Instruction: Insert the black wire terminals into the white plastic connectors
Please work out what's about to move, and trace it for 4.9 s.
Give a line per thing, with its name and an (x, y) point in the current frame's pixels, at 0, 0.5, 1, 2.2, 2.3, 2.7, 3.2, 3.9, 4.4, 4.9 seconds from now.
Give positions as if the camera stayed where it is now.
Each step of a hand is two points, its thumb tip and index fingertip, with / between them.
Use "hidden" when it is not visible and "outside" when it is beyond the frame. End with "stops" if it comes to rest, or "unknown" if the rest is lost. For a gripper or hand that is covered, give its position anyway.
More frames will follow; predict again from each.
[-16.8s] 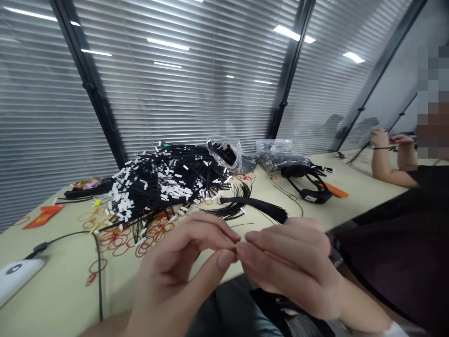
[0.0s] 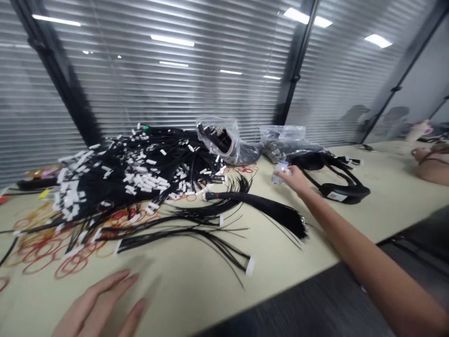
thick bundle of black wires with metal terminals: (263, 204) (263, 204) (263, 204) (263, 204) (263, 204) (263, 204) (276, 209) (268, 206) (267, 203) (239, 218)
black wire harness with white connectors: (189, 233) (189, 233) (189, 233) (189, 233) (189, 233) (189, 233) (195, 231) (203, 250) (201, 230) (205, 237)
red rubber band: (218, 196) (218, 196) (218, 196) (218, 196) (218, 196) hidden hidden hidden hidden (200, 230)
right hand: (276, 171)/(283, 170) (281, 180)/(286, 175) (279, 186)/(286, 179) (282, 172)/(287, 164) (274, 169)/(275, 160) (215, 196)/(211, 193) (232, 198)/(227, 197) (215, 198)/(218, 196) (222, 177)/(220, 173) (191, 248)/(195, 227)

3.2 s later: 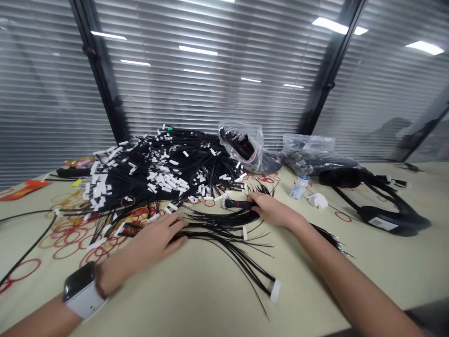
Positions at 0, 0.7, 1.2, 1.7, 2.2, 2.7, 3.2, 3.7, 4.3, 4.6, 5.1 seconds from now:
thick bundle of black wires with metal terminals: (309, 227) (301, 224) (304, 222) (278, 237) (277, 239) (269, 239) (253, 186) (403, 254) (131, 335) (165, 288) (169, 325)
black wire harness with white connectors: (214, 239) (224, 263) (223, 240) (230, 249) stops
red rubber band: hidden hidden hidden (222, 240) (229, 244) (227, 250) (256, 183) outside (197, 200) (207, 198) (206, 209)
left hand: (186, 237)/(190, 227) (193, 250)/(203, 252) (197, 234)/(199, 228) (212, 238)/(217, 235) (222, 250)/(217, 249) (218, 260)/(214, 261) (221, 233)/(224, 221) (244, 221)/(247, 209) (201, 222)/(198, 231) (211, 214)/(209, 216) (215, 238)/(213, 237)
right hand: (255, 208)/(249, 206) (236, 205)/(238, 203) (247, 185)/(244, 179) (216, 260)/(219, 236) (224, 267)/(222, 244) (229, 269)/(224, 246) (250, 188)/(247, 177) (413, 98)/(392, 121) (200, 204)/(203, 209) (211, 203)/(206, 204) (211, 215)/(208, 222)

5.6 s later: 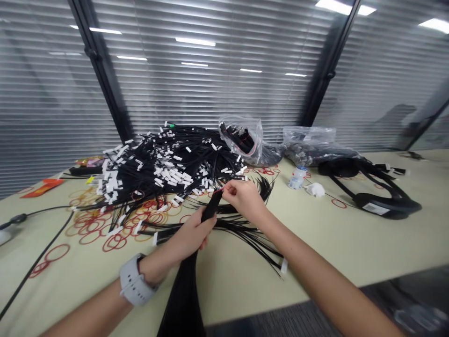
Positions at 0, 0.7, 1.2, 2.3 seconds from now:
thick bundle of black wires with metal terminals: (187, 276) (145, 251) (146, 249) (146, 264)
left hand: (218, 215)/(217, 219) (198, 223)/(204, 207) (193, 216)/(195, 214) (193, 208)/(184, 212)
right hand: (227, 191)/(227, 197) (231, 186)/(230, 191) (244, 173)/(249, 180) (334, 128)/(322, 131)

